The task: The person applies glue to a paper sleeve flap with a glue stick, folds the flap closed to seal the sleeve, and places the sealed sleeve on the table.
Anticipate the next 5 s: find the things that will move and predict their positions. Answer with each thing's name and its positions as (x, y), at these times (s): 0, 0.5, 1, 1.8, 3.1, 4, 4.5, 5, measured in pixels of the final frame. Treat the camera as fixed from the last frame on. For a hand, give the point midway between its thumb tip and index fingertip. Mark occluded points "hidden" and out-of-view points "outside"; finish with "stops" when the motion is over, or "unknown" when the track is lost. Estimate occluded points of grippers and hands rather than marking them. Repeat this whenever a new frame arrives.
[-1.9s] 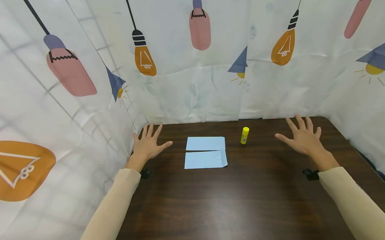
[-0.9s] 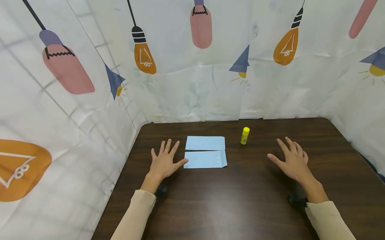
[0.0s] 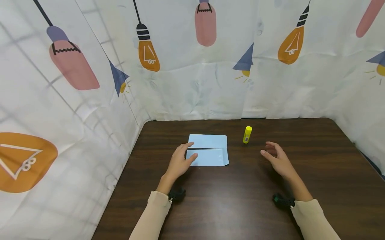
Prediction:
left hand: (190, 149) (196, 149) (199, 150) (202, 155) (203, 160) (205, 159) stops
right hand: (261, 147) (253, 142) (246, 137) (242, 138) stops

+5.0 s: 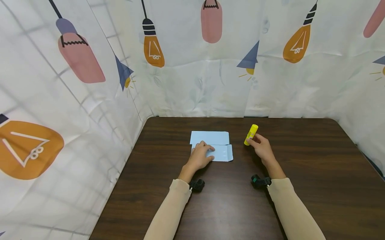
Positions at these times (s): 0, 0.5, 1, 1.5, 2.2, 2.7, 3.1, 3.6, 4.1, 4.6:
yellow glue stick: (250, 136) (247, 136) (245, 137) (242, 137) (235, 140) (232, 142) (230, 145) stops
yellow glue stick cap: (254, 128) (250, 126) (246, 127) (240, 129) (229, 134) (224, 139) (221, 142) stops
left hand: (210, 154) (209, 155) (209, 154) (209, 146) (209, 143) (214, 144) (215, 143) (215, 144) (214, 144) (212, 143)
right hand: (243, 137) (240, 136) (238, 137) (236, 140) (230, 143) (227, 145) stops

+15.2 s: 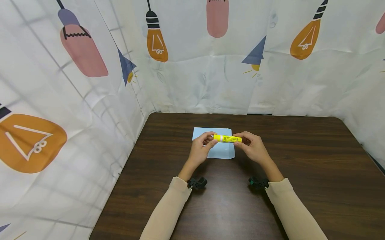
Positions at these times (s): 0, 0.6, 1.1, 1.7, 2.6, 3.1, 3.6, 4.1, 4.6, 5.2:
yellow glue stick cap: (217, 138) (217, 137) (216, 138) (216, 138) (216, 137) (214, 136) (212, 135) (208, 133) (202, 132) (194, 130)
left hand: (212, 138) (212, 138) (212, 138) (212, 138) (211, 137) (210, 136) (208, 135) (204, 134) (197, 132) (189, 130)

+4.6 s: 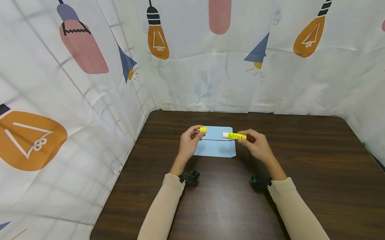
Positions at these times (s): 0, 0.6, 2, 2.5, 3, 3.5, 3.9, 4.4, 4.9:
yellow glue stick cap: (203, 130) (195, 128) (183, 133) (181, 138) stops
left hand: (198, 130) (190, 128) (177, 133) (176, 137) stops

